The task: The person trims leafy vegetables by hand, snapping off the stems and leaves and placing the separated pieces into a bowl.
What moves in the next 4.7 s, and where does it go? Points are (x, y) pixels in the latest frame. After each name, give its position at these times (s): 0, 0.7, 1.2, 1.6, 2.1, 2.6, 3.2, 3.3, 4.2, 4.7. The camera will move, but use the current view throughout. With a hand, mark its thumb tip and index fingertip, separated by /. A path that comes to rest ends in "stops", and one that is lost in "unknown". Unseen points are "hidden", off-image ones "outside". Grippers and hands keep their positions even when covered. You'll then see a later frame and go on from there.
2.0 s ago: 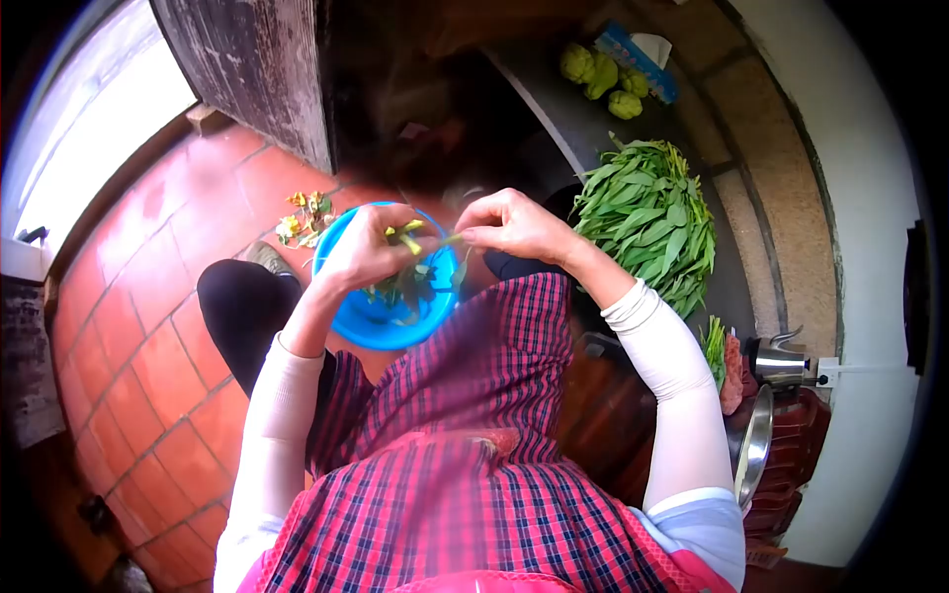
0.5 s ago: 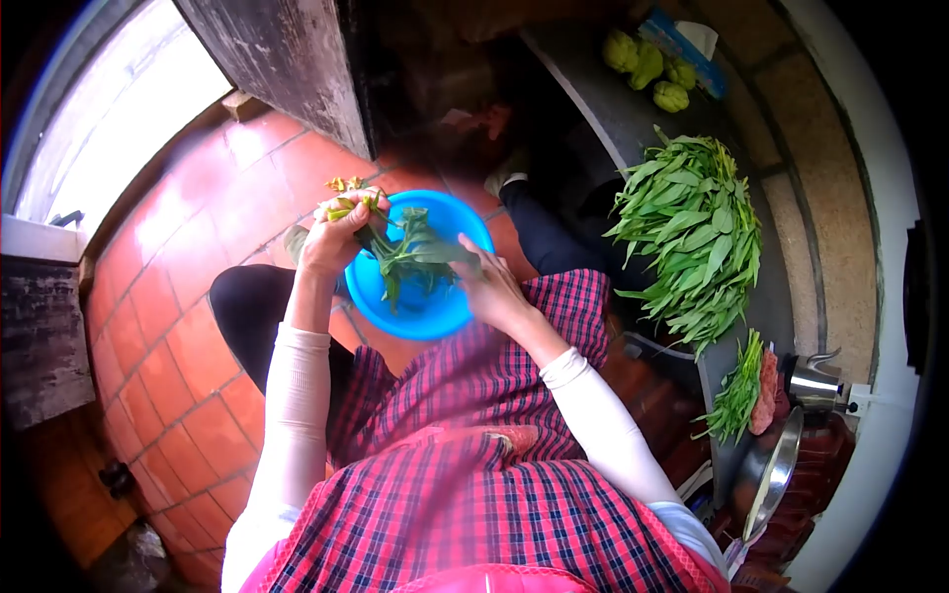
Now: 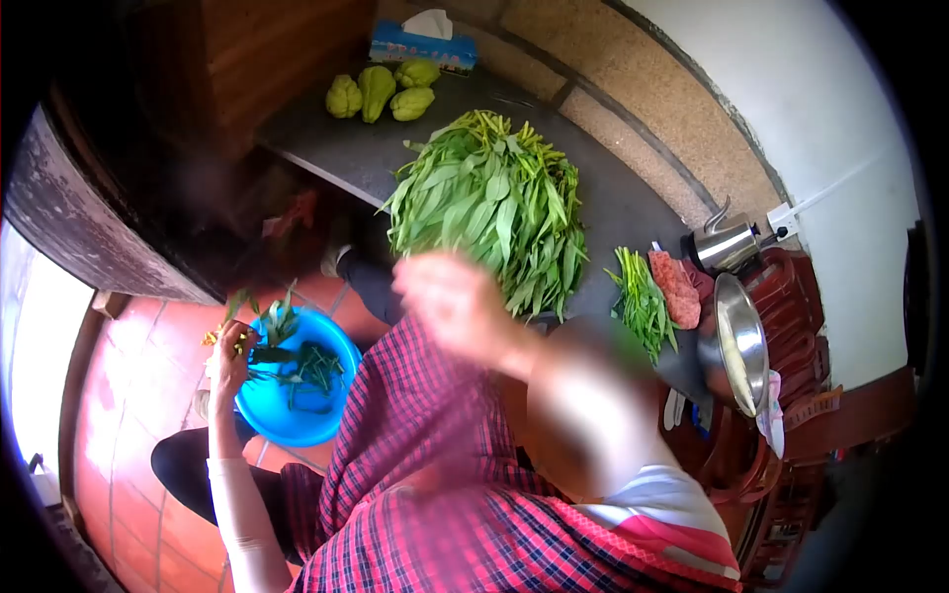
small bunch of leafy shoots: (255, 341) (288, 317) (330, 315) (289, 330) (245, 375) (260, 382) (228, 394) (219, 399) (258, 394) (522, 376)
water spinach stalk: hidden (489, 109) (423, 143) (324, 290) (264, 338) (266, 348) hidden hidden hidden hidden
left hand: (249, 332)/(251, 331) (307, 295)/(305, 287) (351, 289)/(350, 273) (305, 305)/(297, 298) (241, 346)/(228, 334) (269, 361)/(262, 351) (223, 360)/(229, 358) (215, 363)/(223, 358) (252, 364)/(253, 335) (468, 411)/(444, 337)
right hand: (414, 292)/(405, 283) (514, 111)/(503, 104) (446, 141)/(442, 143) (315, 275)/(317, 285) (289, 316)/(287, 316) (268, 351)/(268, 341) (258, 346)/(251, 345) (277, 340)/(271, 342) (269, 383)/(260, 367) (512, 377)/(509, 349)

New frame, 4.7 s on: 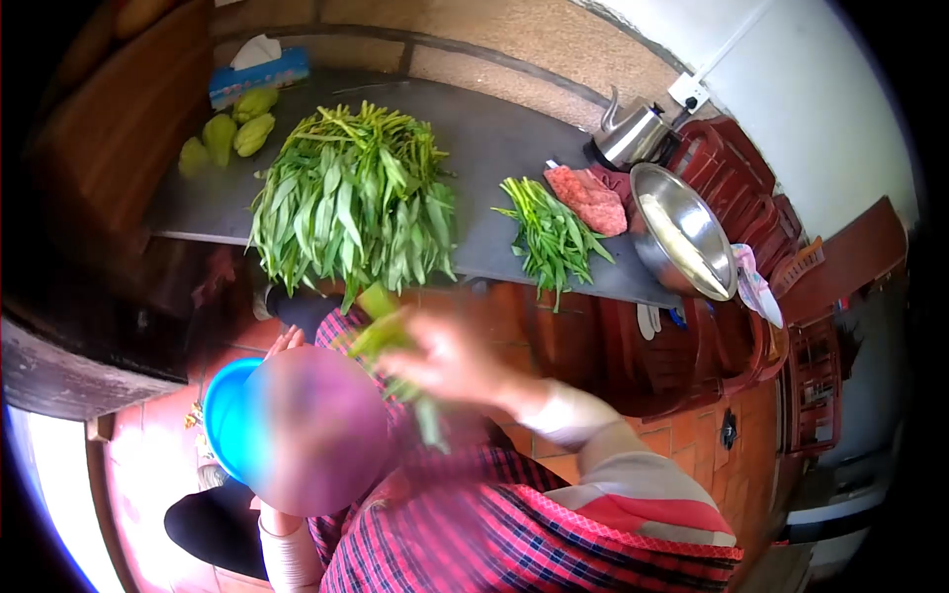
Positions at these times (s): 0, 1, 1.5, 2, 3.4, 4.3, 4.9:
large bundle of water spinach: (356, 200) (356, 200) (356, 200) (356, 200) (366, 209) (330, 215) (312, 229)
small bunch of leafy shoots: (393, 356) (544, 210) hidden hidden hidden hidden hidden
left hand: (345, 409)/(306, 345) (316, 411)/(313, 397) (319, 410)/(315, 393) (308, 401)/(303, 382) (322, 193)/(302, 187) (259, 193)/(244, 162) (336, 164)/(326, 168)
right hand: (380, 361)/(371, 334) (524, 198)/(558, 162) (424, 130)/(412, 125) (402, 115)/(383, 111) (402, 149)/(416, 158) (401, 172)/(416, 161) (340, 154)/(336, 158)

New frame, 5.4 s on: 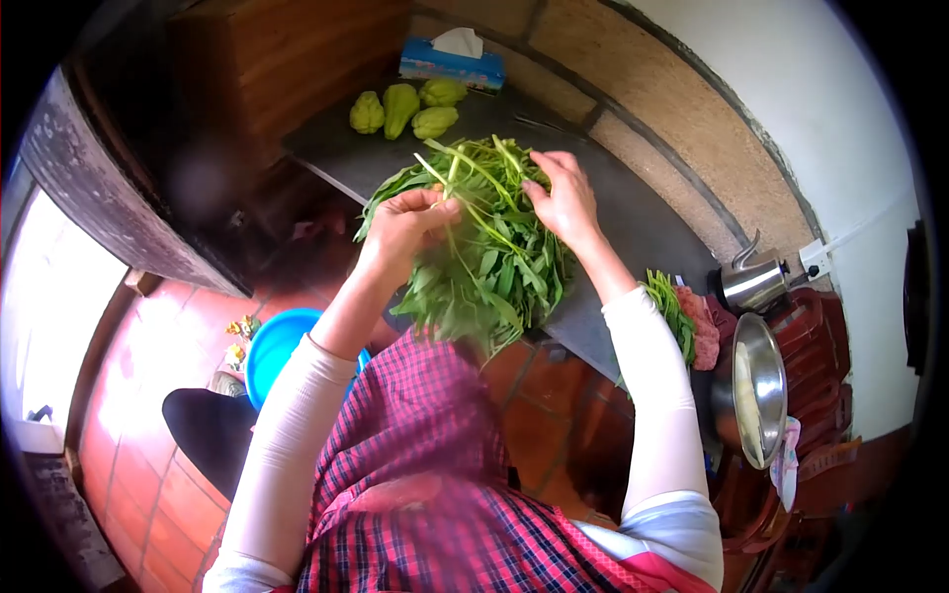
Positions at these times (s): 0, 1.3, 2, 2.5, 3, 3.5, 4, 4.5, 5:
small bunch of leafy shoots: (457, 245) (278, 402) (271, 427) (285, 427) (286, 427) (282, 425) (288, 420) (298, 399) (268, 372)
left hand: (455, 202)/(451, 202) (275, 365)/(290, 366) (290, 394)/(295, 390) (293, 392)/(301, 396) (301, 387)/(310, 393) (301, 390)/(309, 397) (304, 398)/(308, 399) (298, 367)/(305, 369) (264, 346)/(267, 339)
right hand: (530, 176)/(537, 156) (307, 339)/(310, 343) (298, 381)/(302, 386) (296, 380)/(306, 388) (300, 378)/(309, 388) (305, 377)/(312, 386) (311, 378)/(312, 382) (306, 371)/(312, 377) (311, 352)/(312, 347)

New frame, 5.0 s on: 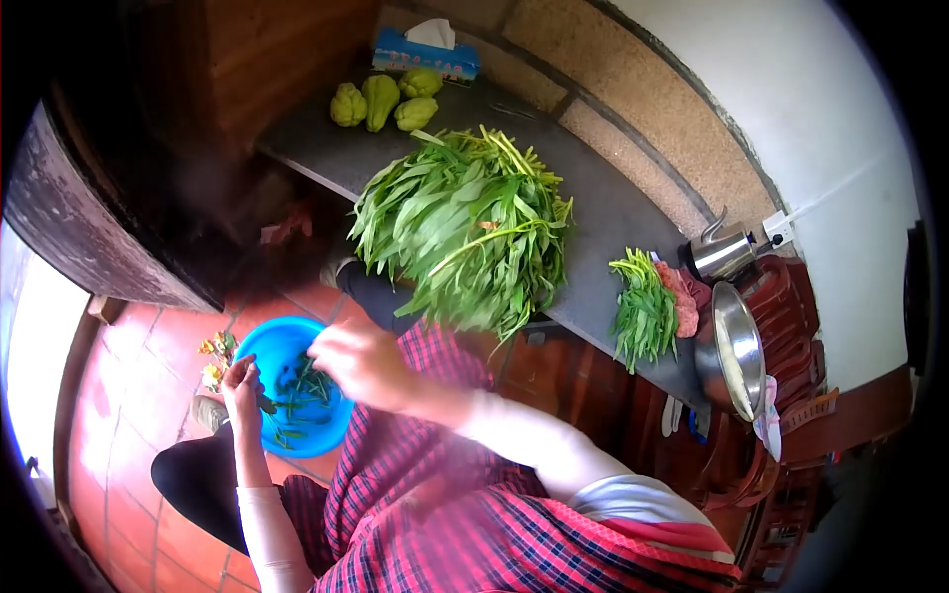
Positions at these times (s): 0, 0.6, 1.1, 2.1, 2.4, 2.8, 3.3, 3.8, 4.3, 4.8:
small bunch of leafy shoots: (259, 391) (344, 413) (341, 414) (286, 433) (290, 435) (293, 439) (292, 442) (276, 432) (272, 407) (302, 413)
water spinach stalk: (482, 239) (505, 229) (345, 348) (305, 425) (306, 423) (309, 425) (315, 435) hidden hidden hidden
left hand: (252, 364)/(253, 356) (362, 387)/(367, 384) (350, 367)/(369, 364) (301, 396)/(314, 403) (306, 398)/(319, 407) (312, 403)/(329, 407) (313, 410)/(331, 412) (254, 391)/(260, 391) (254, 380)/(263, 389) (291, 376)/(300, 387)
right hand: (321, 364)/(323, 358) (545, 249)/(552, 248) (373, 379)/(375, 377) (319, 385)/(322, 382) (325, 392)/(331, 390) (324, 398)/(338, 403) (323, 403)/(334, 406) (302, 399)/(314, 398) (472, 191)/(471, 192) (543, 109)/(542, 98)

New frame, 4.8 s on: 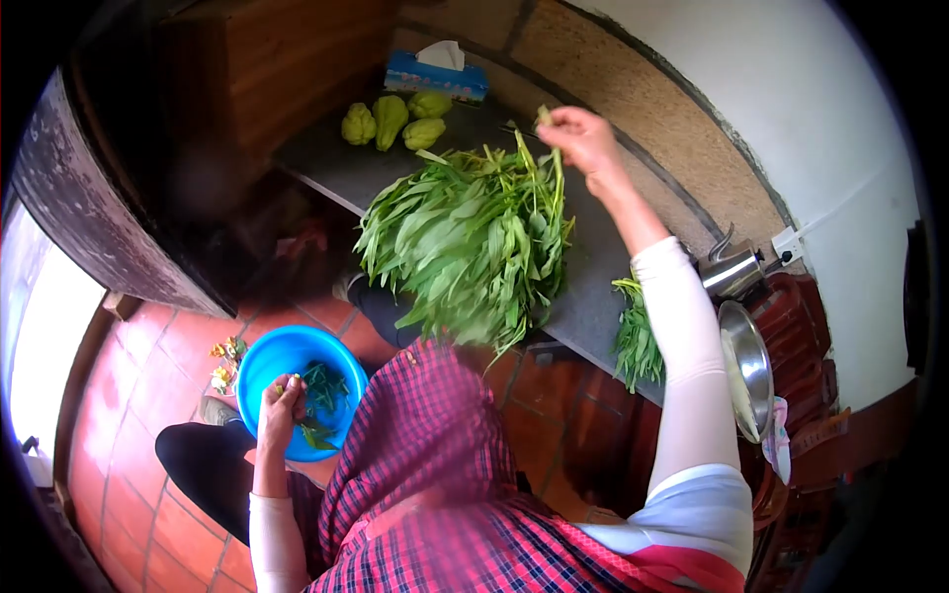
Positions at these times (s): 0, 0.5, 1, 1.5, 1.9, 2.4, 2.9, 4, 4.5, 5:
small bunch of leafy shoots: (302, 415) (306, 404) (329, 376) (267, 419) (276, 417) (245, 398) (279, 390) (326, 399) (294, 432) (276, 424)
water spinach stalk: (558, 181) (587, 204) (362, 336) (281, 406) (280, 405) hidden hidden hidden hidden hidden
water spinach stalk: hidden hidden hidden hidden hidden hidden (528, 192) (385, 351) (335, 390) (327, 403)
left hand: (293, 379)/(302, 390) (316, 364)/(318, 360) (347, 324)/(363, 340) (271, 378)/(283, 382) (272, 384)/(279, 396) (232, 365)/(241, 369) (274, 350)/(284, 356) (320, 354)/(325, 359) (296, 399)/(307, 391) (262, 387)/(269, 388)
right hand: (537, 127)/(538, 117) (548, 100)/(546, 107) (336, 259)/(368, 274) (266, 350)/(272, 351) (271, 380)/(278, 383) (301, 388)/(289, 357) (513, 175)/(524, 176) (351, 269)/(343, 277) (283, 361)/(290, 362) (288, 373)/(299, 372)

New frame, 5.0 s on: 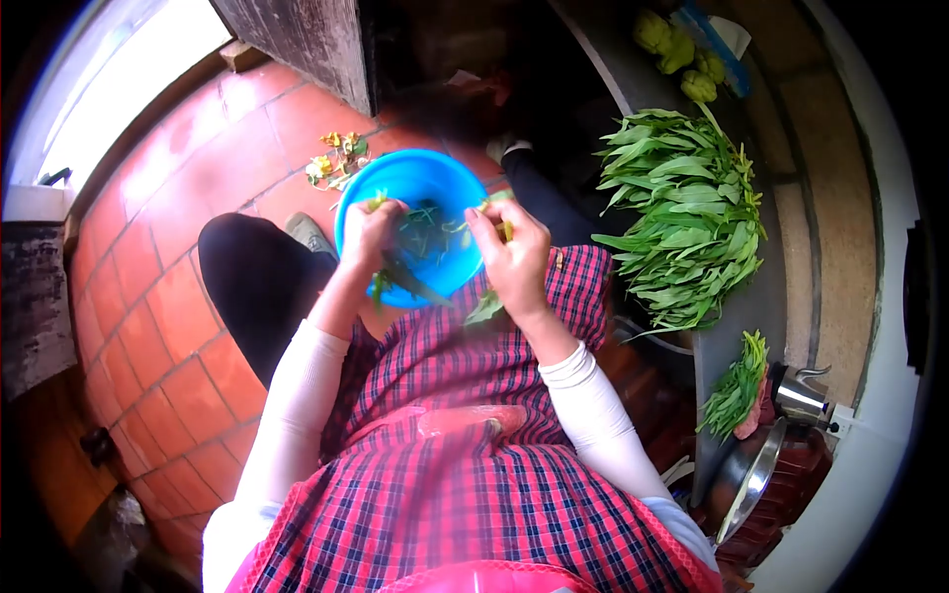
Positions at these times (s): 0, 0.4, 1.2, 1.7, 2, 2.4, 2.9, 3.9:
small bunch of leafy shoots: (385, 252) (376, 251) (426, 263) (425, 268) (430, 268) (430, 279) (386, 244) (417, 246)
water spinach stalk: (497, 274) (491, 267) (464, 267) (446, 275) (444, 277) (438, 286) hidden hidden
left hand: (394, 204)/(403, 210) (405, 206)/(409, 214) (465, 243)/(461, 241) (452, 236)/(455, 244) (450, 230)/(457, 239) (459, 231)/(466, 242) (403, 186)/(418, 192) (448, 225)/(446, 200)
right hand: (471, 214)/(483, 220) (478, 184)/(454, 195) (498, 188)/(468, 189) (479, 208)/(469, 209) (474, 212)/(468, 212) (465, 216)/(463, 218) (473, 212)/(476, 180) (763, 225)/(762, 214)

